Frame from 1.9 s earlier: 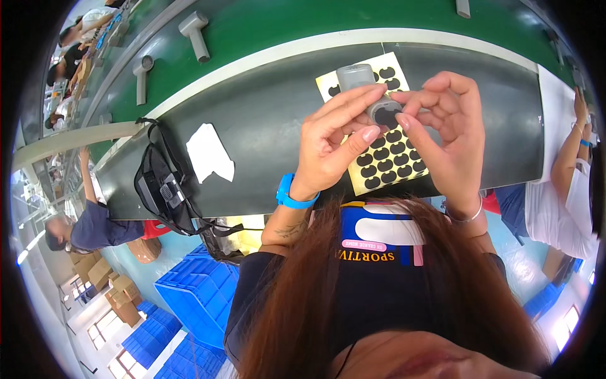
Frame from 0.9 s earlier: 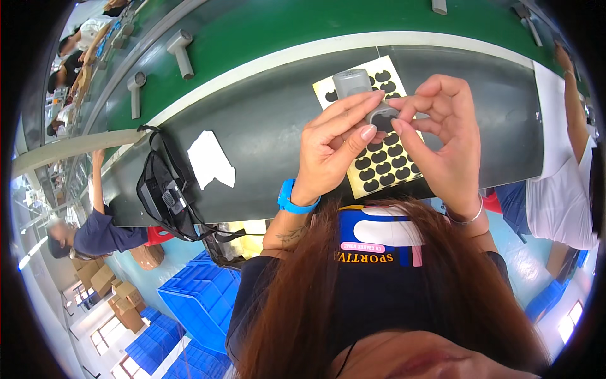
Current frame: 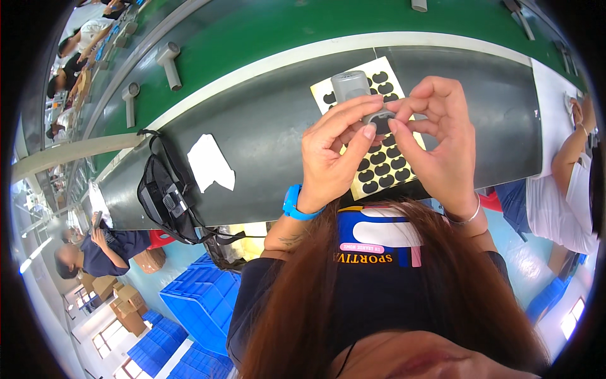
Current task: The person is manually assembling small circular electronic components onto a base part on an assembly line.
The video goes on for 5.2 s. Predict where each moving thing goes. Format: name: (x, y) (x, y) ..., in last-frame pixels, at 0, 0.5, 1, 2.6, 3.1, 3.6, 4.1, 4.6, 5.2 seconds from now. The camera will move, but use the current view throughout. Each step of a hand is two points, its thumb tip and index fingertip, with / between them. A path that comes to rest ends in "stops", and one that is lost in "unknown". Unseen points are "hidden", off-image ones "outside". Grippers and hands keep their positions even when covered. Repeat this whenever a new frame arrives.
gray plastic housing: (357, 92) (356, 93) (358, 94) outside outside outside outside outside outside
yellow sheet of black stickers: (376, 152) (376, 152) (376, 152) (376, 152) (376, 152) (376, 152) (376, 152) (377, 127) (375, 131)
black oval sticker: (381, 124) (379, 128) (391, 131) hidden hidden hidden hidden hidden hidden
right hand: (397, 123)/(413, 91) (395, 127)/(409, 94) (411, 126)/(420, 93) (444, 28)/(424, 8) (440, 100)/(437, 85) (436, 69)/(433, 57) (391, 4)/outside (433, 25)/(431, 9) (393, 158)/(412, 125)

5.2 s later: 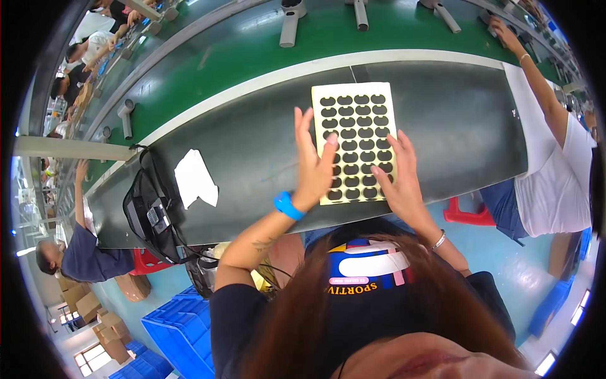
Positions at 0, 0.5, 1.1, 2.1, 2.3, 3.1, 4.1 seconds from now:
gray plastic housing: (291, 21) (291, 21) (291, 21) (251, 31) (255, 21) (401, 132) (397, 129)
yellow sheet of black stickers: (356, 143) (369, 138) (369, 131) stops
left hand: (334, 137)/(310, 110) (377, 127)/(360, 82) unknown
right hand: (376, 170)/(392, 136) (390, 91)/(388, 81) (382, 89)/(383, 82) (405, 79)/(405, 77) (415, 76)/(416, 72) (411, 160)/(430, 138) (413, 161)/(431, 141)

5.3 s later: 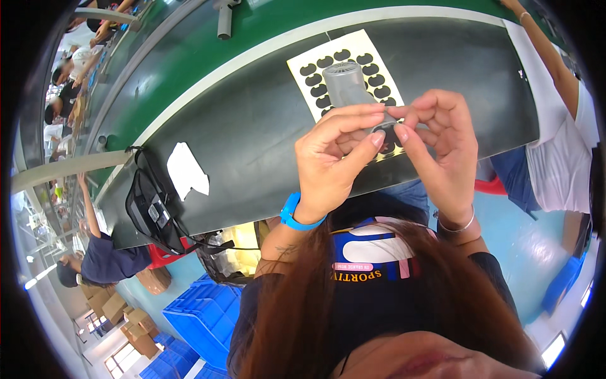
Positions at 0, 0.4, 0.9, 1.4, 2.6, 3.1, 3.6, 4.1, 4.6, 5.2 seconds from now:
gray plastic housing: (350, 92) (349, 93) (330, 100) (310, 108) outside outside stops
gray plastic housing: outside outside outside outside outside outside outside (271, 30) (299, 69) (311, 83)
right hand: (400, 133)/(416, 102) (400, 127)/(415, 98) (391, 131)/(421, 100) (392, 133)/(423, 110) (373, 88)/(372, 69) (375, 87)/(370, 71) (349, 63)/(350, 52) (337, 58)/(344, 53) (352, 55)/(350, 51) (398, 51)/(394, 35)

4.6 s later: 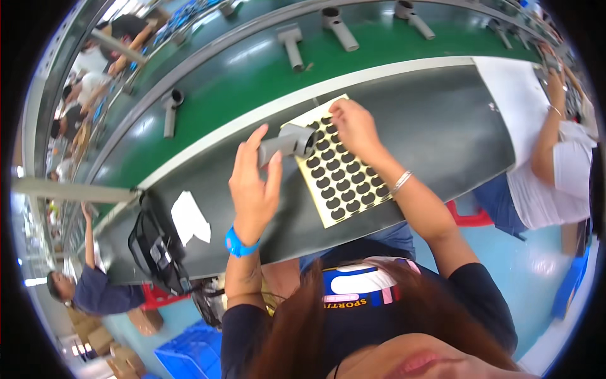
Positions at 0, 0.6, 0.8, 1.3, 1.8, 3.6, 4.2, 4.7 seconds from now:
gray plastic housing: (289, 144) (288, 163) (308, 166) (317, 165) (317, 161) (321, 158) (326, 157) (328, 158)
left hand: (275, 153)/(263, 127) (306, 168)/(296, 142) (325, 184)/(333, 160) (347, 193)/(350, 160) (355, 196)/(354, 160) (356, 195)/(357, 165) (355, 196)/(355, 165) (352, 198)/(352, 168)
right hand: (335, 119)/(334, 115) (369, 116)/(366, 102) (374, 171)/(379, 132) (373, 183)/(382, 152) (374, 180)/(387, 153) (377, 180)/(389, 154) (374, 180)/(386, 154) (371, 181)/(384, 149)

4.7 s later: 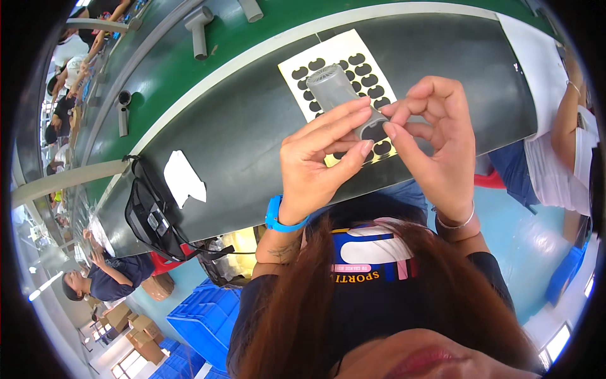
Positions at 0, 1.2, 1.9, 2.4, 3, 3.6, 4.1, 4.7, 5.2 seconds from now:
gray plastic housing: (337, 95) outside (210, 27) stops
gray plastic housing: (250, 8) (250, 8) (178, 30) (237, 103) (313, 102) (313, 102) (310, 102) (312, 103) (318, 104)
black oval sticker: hidden hidden hidden (367, 61) (360, 131) (359, 132) (358, 132) (359, 133) (368, 137)
left hand: (366, 146)/(367, 110) outside (189, 35)/(176, 38) (310, 93)/(286, 57) (346, 142)/(352, 106) (356, 155)/(353, 108) (357, 151)/(355, 108) (354, 144)/(354, 110) (360, 148)/(362, 116)
right hand: (391, 128)/(410, 90) (360, 74)/(354, 66) (327, 60)/(328, 56) (376, 60)/(377, 53) (380, 129)/(397, 107) (377, 126)/(394, 108) (378, 128)/(396, 111) (379, 128)/(394, 109) (385, 129)/(397, 101)

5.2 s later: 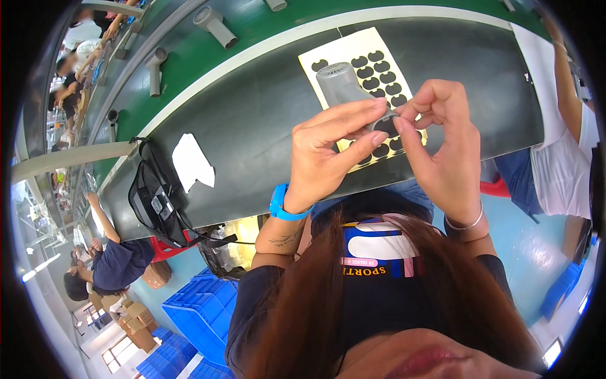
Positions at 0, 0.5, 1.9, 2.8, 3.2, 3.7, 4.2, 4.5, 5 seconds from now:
gray plastic housing: (344, 89) (314, 72) (236, 10) stops
gray plastic housing: (276, 4) (276, 4) (308, 50) (326, 99) (326, 95) (342, 97) (346, 98) stops
black oval sticker: (386, 127) (343, 107) hidden hidden hidden hidden hidden hidden hidden
black oval sticker: hidden hidden hidden (318, 68) (337, 44) (383, 128) (387, 136) stops
left hand: (377, 139)/(381, 108) (349, 110)/(351, 87) (307, 55)/(289, 26) (337, 137)/(341, 109) (341, 123)/(334, 93) (366, 143)/(370, 105) (373, 149)/(380, 111) stops
right hand: (403, 121)/(416, 94) (374, 102)/(378, 74) (377, 61)/(376, 52) (328, 66)/(327, 59) (344, 44)/(342, 41) (401, 126)/(418, 91) (404, 133)/(420, 101) stops

